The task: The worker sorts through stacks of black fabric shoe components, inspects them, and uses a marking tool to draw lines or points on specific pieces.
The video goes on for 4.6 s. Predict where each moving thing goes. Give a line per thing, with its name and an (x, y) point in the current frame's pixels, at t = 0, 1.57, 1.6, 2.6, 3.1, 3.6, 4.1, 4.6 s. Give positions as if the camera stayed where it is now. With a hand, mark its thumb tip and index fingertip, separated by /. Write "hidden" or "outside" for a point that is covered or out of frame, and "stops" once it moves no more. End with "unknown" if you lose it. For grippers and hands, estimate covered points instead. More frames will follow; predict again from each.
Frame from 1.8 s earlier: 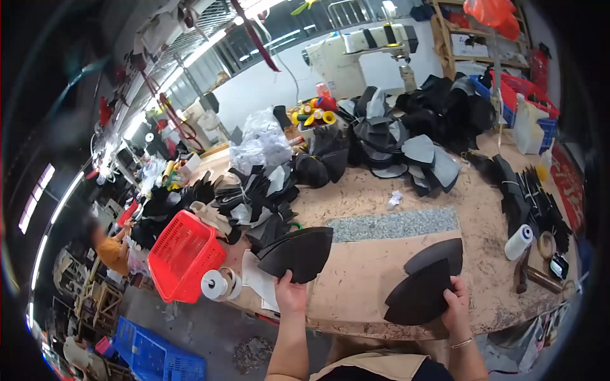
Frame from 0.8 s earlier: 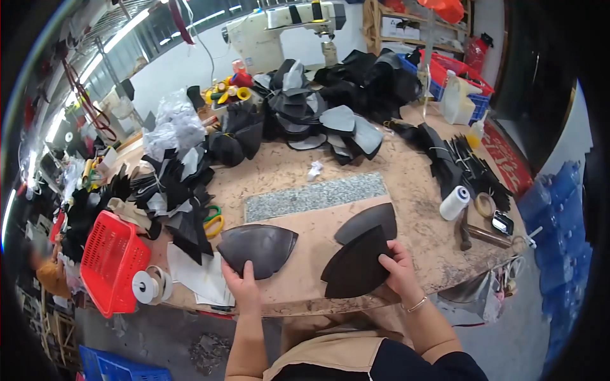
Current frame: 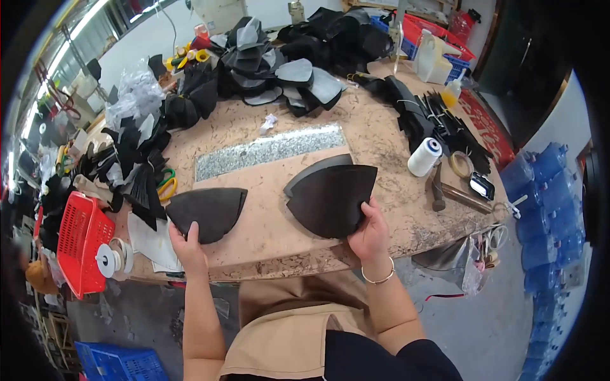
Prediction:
stack of black shoe pieces: (207, 212) (196, 209) (193, 207) (194, 180) stops
stack of black shoe pieces: (332, 201) (387, 187) (400, 182) (331, 191) stops
stack of black shoe pieces with liners: (295, 72) (295, 72) (295, 72) (295, 72) (296, 69) (271, 92) (234, 148) (222, 155)
left hand: (194, 224)/(180, 211) (197, 231)/(180, 212) (193, 230)/(176, 212) (327, 198)/(326, 164) (314, 164)/(317, 155) (252, 129)/(282, 128) (233, 162)/(220, 138) (213, 153)/(227, 145)
right hand: (364, 204)/(358, 185) (400, 204)/(397, 189) (412, 198)/(409, 186) (334, 145)/(338, 126) (306, 79)/(307, 75) (309, 113)/(305, 94) (275, 147)/(269, 131) (243, 176)/(241, 169)

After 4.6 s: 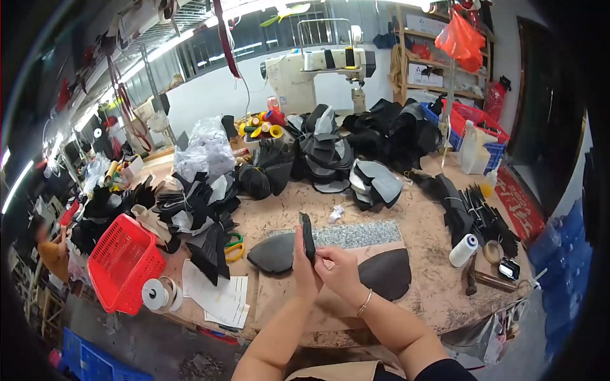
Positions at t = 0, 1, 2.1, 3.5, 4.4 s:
stack of black shoe pieces with liners: (307, 239) (329, 247) (271, 255) (315, 243) (318, 241)
translucent liner sheet: hidden (336, 243) (415, 195) (441, 265) (441, 265)
translucent liner sheet: hidden hidden (282, 249) (329, 237) hidden
left hand: (297, 234)/(308, 229) (325, 259)/(317, 230) (275, 244)/(295, 231) (326, 256)/(307, 234) (326, 257)/(312, 228)
right hand: (318, 258)/(317, 252) (327, 252)/(328, 249) (332, 236)/(339, 219) (327, 253)/(327, 252) (333, 251)/(338, 242)

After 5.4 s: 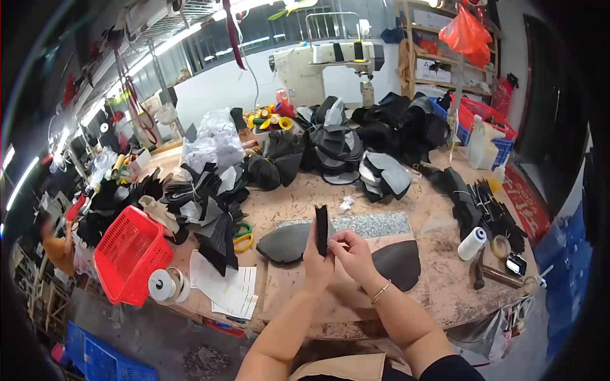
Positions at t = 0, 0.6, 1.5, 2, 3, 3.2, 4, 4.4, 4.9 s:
stack of black shoe pieces with liners: (322, 231) (322, 229) (324, 279) (346, 287) (260, 254) (219, 248) (208, 258) (275, 275) (394, 267)
stack of black shoe pieces: hidden hidden hidden hidden (433, 251) (432, 251) (331, 232) (290, 240) (290, 240)
translucent liner sheet: hidden (380, 195) (274, 207) stops
translucent liner sheet: hidden (341, 229) (402, 355) hidden hidden hidden hidden hidden hidden
left hand: (331, 243)/(314, 220) (321, 238)/(318, 225) (314, 282)/(309, 269) (339, 296)/(335, 282) (243, 265)/(253, 251) (209, 268)/(215, 249) (200, 280)/(202, 262) (260, 289)/(265, 276) (381, 286)/(384, 264)
right hand: (330, 242)/(332, 241) (344, 236)/(351, 234) (401, 362)/(388, 356) (344, 320)/(362, 281) (450, 260)/(447, 250) (450, 260)/(446, 249) (350, 235)/(351, 227) (324, 271)/(319, 262) (425, 234)/(436, 214)

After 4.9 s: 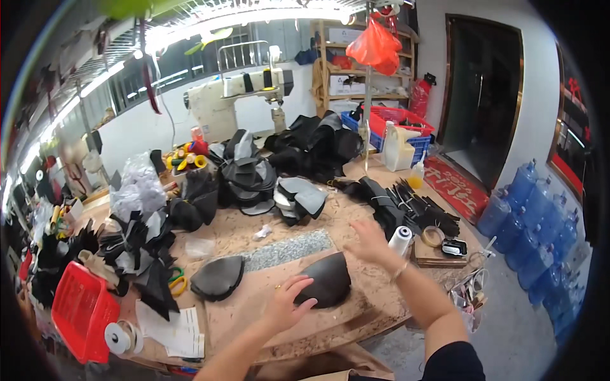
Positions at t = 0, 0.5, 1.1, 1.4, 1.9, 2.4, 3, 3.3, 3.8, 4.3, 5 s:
thin yellow marking pen: hidden hidden hidden hidden (305, 194) (319, 221) (340, 263) (342, 327) (396, 272) (355, 259) (350, 261)
left hand: (314, 301)/(311, 281) (334, 252)/(329, 236) (337, 258)/(332, 245) (337, 255)/(334, 240) (339, 257)/(333, 240) (341, 258)/(336, 239) (333, 277)/(340, 276) (335, 342)/(337, 339) (295, 338)/(297, 339) (246, 302)/(236, 288) (314, 315)/(306, 282)
right hand: (348, 243)/(356, 222) (388, 134)/(389, 134) (369, 121)/(372, 121) (374, 119)/(377, 117) (288, 195)/(284, 193) (273, 213)/(272, 212) (354, 234)/(356, 233) (334, 332)/(327, 335) (394, 265)/(386, 280) (338, 259)/(345, 245) (335, 270)/(342, 252)

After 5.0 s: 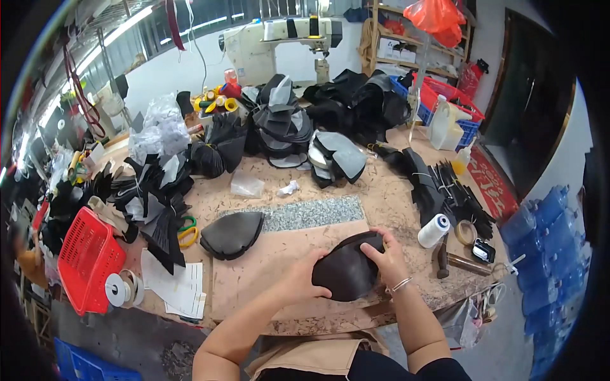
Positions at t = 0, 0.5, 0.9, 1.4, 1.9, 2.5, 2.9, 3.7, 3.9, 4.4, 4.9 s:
stack of black shoe pieces: (348, 268) (319, 249) (321, 246) (322, 289) (314, 286) stops
thin yellow marking pen: (379, 241) (375, 243) (377, 240) (371, 269) (350, 273) (348, 280) (348, 281) (388, 260) (360, 272) (349, 276) (349, 278)
single black shoe piece: hidden hidden hidden (324, 290) (317, 294) (317, 294) (317, 294) (310, 272) (290, 246) stops
left hand: (329, 294)/(328, 255) (310, 260)/(289, 220) (310, 251)/(286, 222) (334, 320)/(320, 286) (335, 329)/(321, 301) (335, 331)/(322, 306) (334, 329)/(322, 306) (287, 267)/(288, 252) (269, 252)/(269, 236) (318, 316)/(308, 299) (318, 316)/(308, 300)
right hand: (362, 249)/(372, 229) (356, 227)/(362, 215) (351, 222)/(360, 217) (353, 260)/(345, 253) (335, 272)/(340, 274) (330, 282)/(335, 278) (331, 284)/(335, 281) (373, 256)/(372, 252) (343, 273)/(342, 272) (333, 274)/(334, 276) (332, 276)/(334, 277)

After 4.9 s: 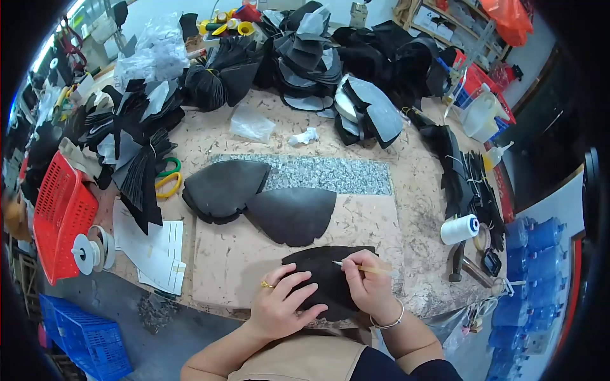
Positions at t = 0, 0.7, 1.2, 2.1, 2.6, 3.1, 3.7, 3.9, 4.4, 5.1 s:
thin yellow marking pen: (367, 269) (410, 258) (371, 261) (371, 265) (394, 260) (366, 265) (366, 268) (369, 266) (390, 261) (407, 315)
single black shoe piece: (329, 281) (326, 283) (299, 206) (293, 204) hidden hidden hidden hidden hidden hidden
single black shoe piece: hidden hidden (328, 281) (328, 281) (299, 200) (290, 199) stops
single black shoe piece: hidden hidden hidden hidden (330, 281) (330, 281) (330, 281) (330, 281) (325, 295) (340, 280)
left hand: (321, 306)/(313, 288) (315, 291)/(307, 267) (291, 240)/(281, 207) (314, 288)/(304, 261) (267, 190)/(260, 171) (318, 286)/(309, 260) (318, 286)/(309, 260) (317, 285)/(309, 261) (313, 321)/(276, 275) (322, 257)/(332, 231)
right hand: (347, 262)/(348, 265) (414, 255)/(409, 252) (354, 256)/(353, 256) (350, 263)/(349, 265) (383, 252)/(380, 252) (345, 261)/(346, 260) (343, 263)/(346, 262) (350, 263)/(351, 264) (376, 261)/(369, 260) (410, 311)/(398, 313)

